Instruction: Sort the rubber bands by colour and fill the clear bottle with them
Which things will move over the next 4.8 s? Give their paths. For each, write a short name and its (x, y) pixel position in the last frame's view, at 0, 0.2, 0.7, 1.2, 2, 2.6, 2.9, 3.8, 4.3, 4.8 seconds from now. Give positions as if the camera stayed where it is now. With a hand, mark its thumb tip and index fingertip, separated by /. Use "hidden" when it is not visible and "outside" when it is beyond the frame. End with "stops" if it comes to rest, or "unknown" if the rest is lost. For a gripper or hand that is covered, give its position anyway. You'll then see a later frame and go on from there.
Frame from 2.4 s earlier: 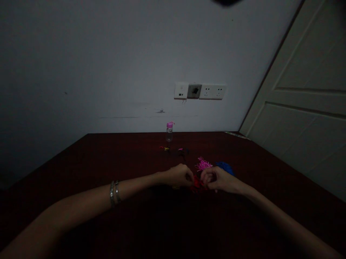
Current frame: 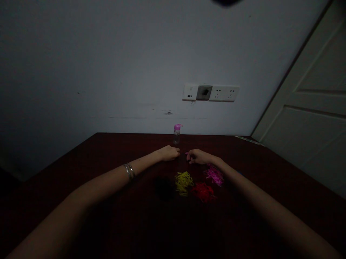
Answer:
red rubber band: (168, 150) (168, 150) (168, 150) (168, 150) (168, 150) (168, 150) (168, 150) (179, 150) (207, 188) hidden
left hand: (176, 157)/(177, 157) (177, 156)/(178, 157) (162, 165)/(165, 166) (156, 163)/(159, 163) (175, 149)/(175, 150) (156, 163)/(159, 164) (159, 162)/(160, 162) (177, 152)/(178, 152) (203, 188)/(207, 188) (169, 152)/(173, 148)
right hand: (193, 162)/(188, 162) (194, 162)/(189, 164) (188, 160)/(184, 159) (181, 167)/(176, 167) (194, 162)/(188, 163) (181, 155)/(175, 154) (179, 153)/(174, 152) (191, 161)/(187, 160) (203, 156)/(197, 154) (191, 152)/(187, 153)

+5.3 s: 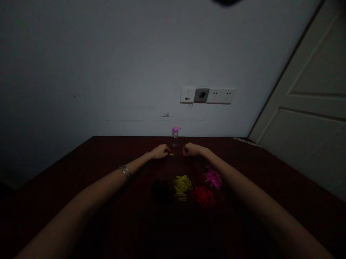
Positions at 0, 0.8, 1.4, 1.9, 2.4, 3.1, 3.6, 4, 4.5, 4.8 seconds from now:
pink rubber band: (185, 156) (185, 156) (183, 153) (217, 177) hidden hidden hidden hidden hidden hidden
yellow rubber band: (171, 154) (171, 154) (171, 154) (171, 154) hidden hidden (173, 154) (185, 157) (195, 160) (185, 178)
left hand: (166, 153)/(170, 153) (180, 155)/(183, 154) (180, 152)/(180, 153) (214, 178)/(216, 178) (178, 152)/(179, 151) (171, 156)/(172, 155) (171, 153)/(172, 155) (183, 157)/(185, 158) (192, 160)/(194, 161) (181, 176)/(186, 178)
right hand: (188, 156)/(185, 156) (202, 155)/(200, 157) (197, 155)/(194, 154) (202, 156)/(197, 154) (238, 166)/(230, 165) (187, 159)/(182, 156) (197, 158)/(191, 154) (204, 174)/(197, 169) (158, 199)/(156, 202) (202, 175)/(197, 176)

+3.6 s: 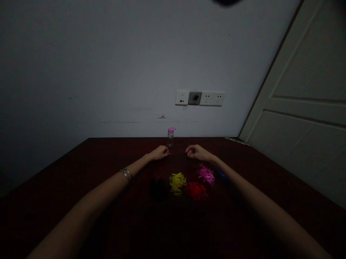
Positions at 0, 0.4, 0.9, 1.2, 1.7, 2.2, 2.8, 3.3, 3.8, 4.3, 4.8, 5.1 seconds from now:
small clear bottle: (170, 140) (170, 140) (170, 140) (170, 140) (170, 140) (171, 143) (171, 147) (169, 148) (166, 151) stops
pink bottle cap: (171, 130) (171, 130) (171, 130) (171, 130) (171, 130) (169, 130) (174, 133) (170, 135) (166, 137) (164, 140) stops
yellow rubber band: (169, 154) (180, 155) (190, 158) (180, 175) hidden hidden hidden hidden hidden hidden hidden hidden
left hand: (167, 153)/(168, 155) (179, 156)/(181, 157) (187, 159)/(188, 159) (176, 174)/(181, 176) (178, 164)/(176, 165) (175, 143)/(172, 138) (171, 148)/(175, 145) (171, 152)/(173, 147) (167, 155)/(169, 150) (165, 155)/(167, 149) stops
right hand: (191, 157)/(186, 154) (197, 170)/(191, 166) (155, 196)/(153, 199) (195, 171)/(191, 171) (199, 144)/(196, 145) (166, 133)/(170, 129) (173, 137)/(169, 137) (169, 140)/(171, 138) (164, 143)/(161, 141) (167, 144)/(161, 141) (155, 142)/(154, 137) (161, 146)/(164, 143)

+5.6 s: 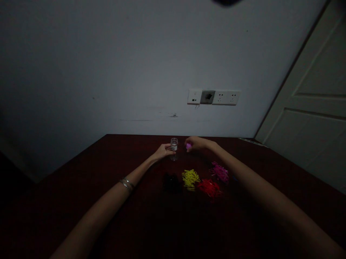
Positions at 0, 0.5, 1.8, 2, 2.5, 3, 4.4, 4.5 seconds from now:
pink bottle cap: (188, 146) (190, 155) stops
bunch of black rubber bands: hidden hidden (170, 177) (170, 171) (174, 138) (173, 141) hidden hidden
right hand: (188, 152)/(185, 146) (190, 160)/(187, 155) (173, 179)/(170, 180) (173, 173)/(170, 172) (176, 138)/(175, 140) (175, 140)/(173, 140) (185, 164)/(182, 167) (184, 167)/(181, 169)

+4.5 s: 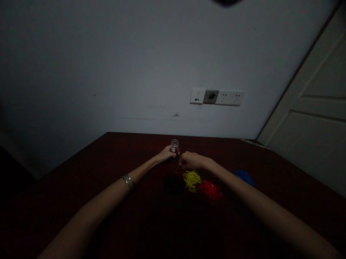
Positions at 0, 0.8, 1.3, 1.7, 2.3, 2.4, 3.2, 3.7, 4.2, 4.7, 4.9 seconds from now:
bunch of black rubber bands: hidden (173, 182) (171, 176) (175, 138) (175, 141) (175, 142) (175, 141) hidden hidden hidden hidden
right hand: (185, 167)/(181, 169) (177, 189)/(170, 181) (177, 176)/(172, 177) (178, 141)/(176, 142) (178, 141)/(175, 144) (177, 142)/(176, 146) (176, 137)/(175, 138) (179, 133)/(179, 137) (203, 174)/(195, 172) stops

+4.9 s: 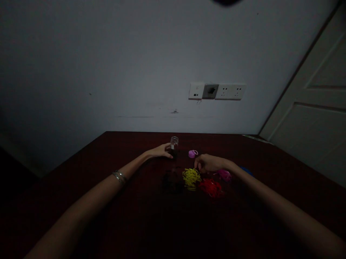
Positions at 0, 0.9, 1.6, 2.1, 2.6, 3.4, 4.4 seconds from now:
bunch of black rubber bands: hidden hidden hidden hidden hidden (175, 180) (175, 143)
bunch of black rubber bands: hidden hidden hidden hidden hidden (165, 179) (166, 162)
left hand: (172, 158)/(177, 148) (161, 160)/(163, 161) (153, 166)/(158, 167) (165, 161)/(167, 159) (158, 166)/(161, 167) (166, 191)/(168, 180) (162, 163)/(164, 163)
right hand: (204, 173)/(196, 170) (185, 149)/(181, 151) (185, 159)/(181, 160) (181, 167)/(174, 171) (179, 169)/(174, 172) (181, 185)/(175, 182) (179, 145)/(176, 145)

